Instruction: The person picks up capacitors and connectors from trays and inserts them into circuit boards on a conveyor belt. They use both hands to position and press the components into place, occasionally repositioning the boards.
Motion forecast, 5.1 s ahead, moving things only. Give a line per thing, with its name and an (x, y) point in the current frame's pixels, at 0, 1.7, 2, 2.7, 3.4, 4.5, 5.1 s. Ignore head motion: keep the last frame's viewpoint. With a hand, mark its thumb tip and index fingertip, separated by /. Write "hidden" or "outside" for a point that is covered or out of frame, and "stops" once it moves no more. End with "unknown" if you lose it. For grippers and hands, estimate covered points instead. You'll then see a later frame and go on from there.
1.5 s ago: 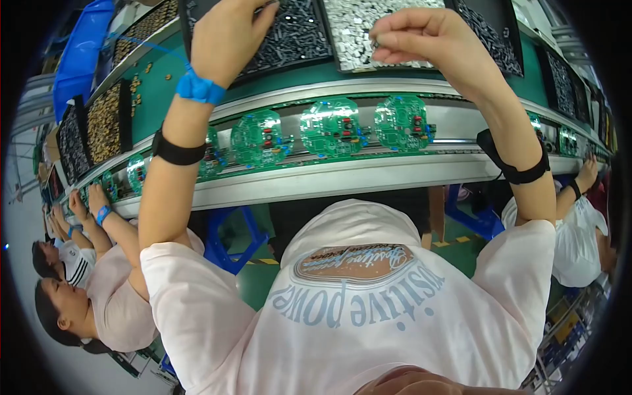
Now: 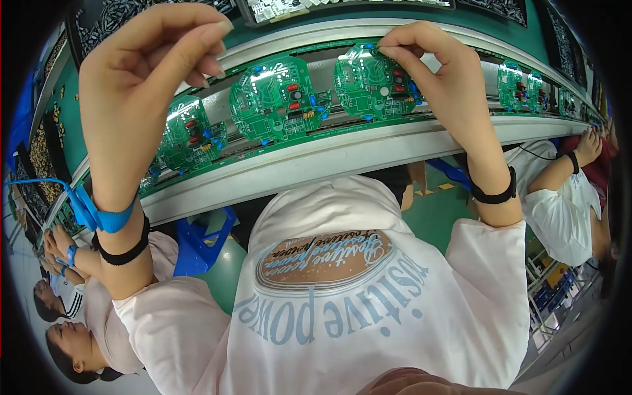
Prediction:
small black capacitor: (378, 47) hidden (332, 49) stops
small black capacitor: (227, 25) (271, 60) (268, 59) (222, 75) (217, 84) (208, 88) (221, 78)
left hand: (202, 43)/(219, 20) (256, 76)/(260, 64) (240, 68)/(247, 56) (210, 84)/(211, 73) (204, 91)/(204, 77) (219, 81)/(217, 72) (204, 88)/(206, 77)
right hand: (391, 54)/(387, 44) outside unknown

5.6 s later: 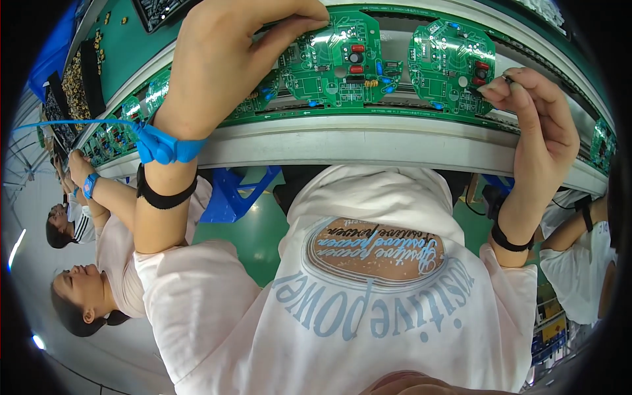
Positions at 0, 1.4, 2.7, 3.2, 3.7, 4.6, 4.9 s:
small black capacitor: (509, 80) (452, 102) hidden hidden hidden hidden hidden
small black capacitor: hidden hidden (332, 79) (331, 86) (345, 96) hidden hidden
left hand: (332, 26)/(329, 12) outside (311, 84)/(326, 64) (317, 94)/(325, 76) (329, 102)/(336, 90) (350, 103)/(352, 97) (363, 101)/(362, 94)
right hand: (517, 90)/(507, 64) (465, 112)/(462, 99) unknown

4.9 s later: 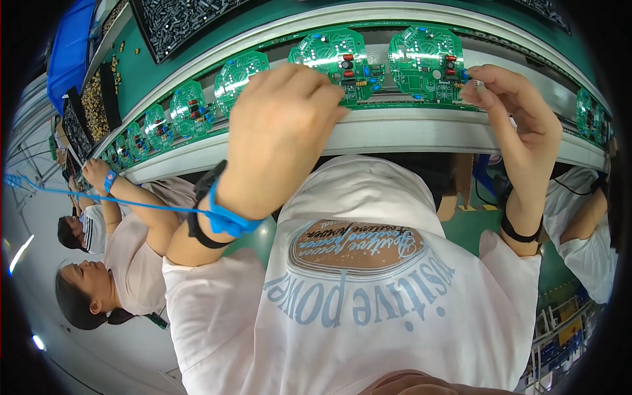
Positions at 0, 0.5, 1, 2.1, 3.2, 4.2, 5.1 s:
small white connector: (478, 84) (450, 66) (414, 62) (422, 73) (427, 77) (443, 76) (442, 72)
small white connector: hidden hidden hidden hidden (316, 62) (324, 71) (335, 72)
left hand: (336, 106)/(333, 99) outside outside outside (304, 72)/(317, 51) (313, 82)/(318, 60) (323, 77)/(327, 65)
right hand: (479, 92)/(474, 73) (459, 75)/(458, 59) (423, 70)/(421, 54) (428, 77)/(427, 64) (441, 83)/(434, 69) (455, 80)/(452, 67) (459, 85)/(447, 62)

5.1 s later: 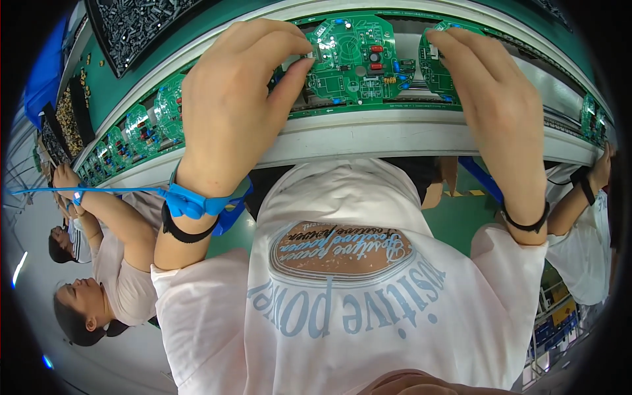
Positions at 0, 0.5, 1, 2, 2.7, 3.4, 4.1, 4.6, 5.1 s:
small black capacitor: hidden hidden hidden (498, 52) (501, 65) (495, 62) (494, 63) (502, 66) (504, 68)
small black capacitor: hidden hidden hidden hidden outside (388, 5) (388, 24) (397, 17) (398, 26)

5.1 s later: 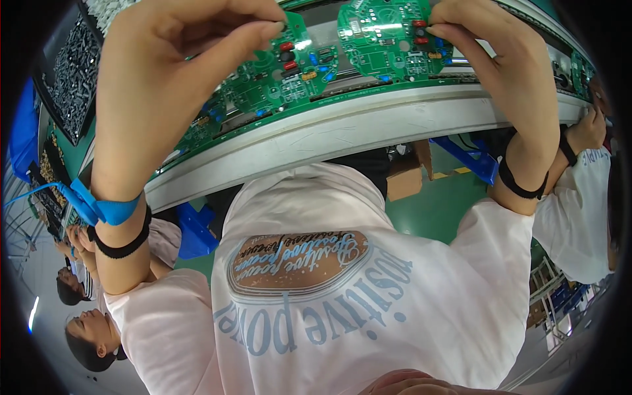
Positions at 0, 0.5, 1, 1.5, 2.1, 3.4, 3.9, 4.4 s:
small black capacitor: (429, 28) (431, 29) (439, 31) (445, 29) (434, 23) hidden hidden hidden
small black capacitor: (283, 26) (305, 44) (309, 44) (317, 41) hidden hidden hidden hidden
left hand: (242, 42)/(256, 24) (294, 46)/(301, 36) (292, 52)/(300, 40) (298, 43)/(308, 33) (272, 53)/(300, 34) (71, 44)/(68, 40) unknown
right hand: (437, 39)/(441, 27) (445, 41)/(445, 28) (451, 40)/(449, 27) (458, 36)/(453, 26) (453, 35)/(447, 22) (534, 31)/(528, 15) outside outside

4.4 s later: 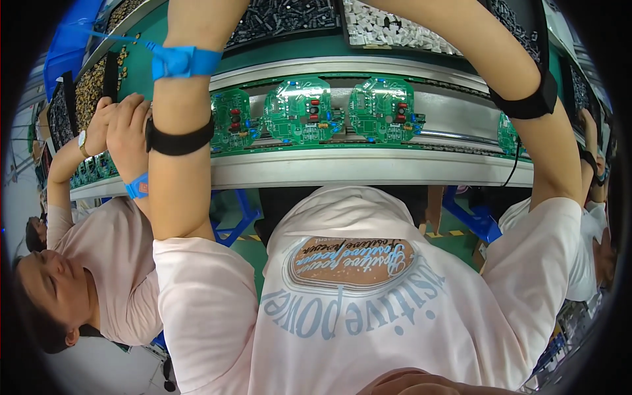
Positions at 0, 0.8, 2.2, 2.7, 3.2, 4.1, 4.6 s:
small black capacitor: hidden (348, 82) (304, 93) (310, 93) (311, 95) hidden hidden
small black capacitor: hidden hidden hidden hidden hidden (433, 128) (394, 140)
left hand: outside (335, 88)/(350, 73) (295, 94)/(298, 88) (298, 89)/(304, 81) (311, 95)/(314, 86) outside (252, 1)/outside
right hand: outside (441, 119)/(436, 102) (336, 28)/(330, 5) outside (353, 11)/(353, 8) (438, 137)/(434, 131) (404, 144)/(403, 135)

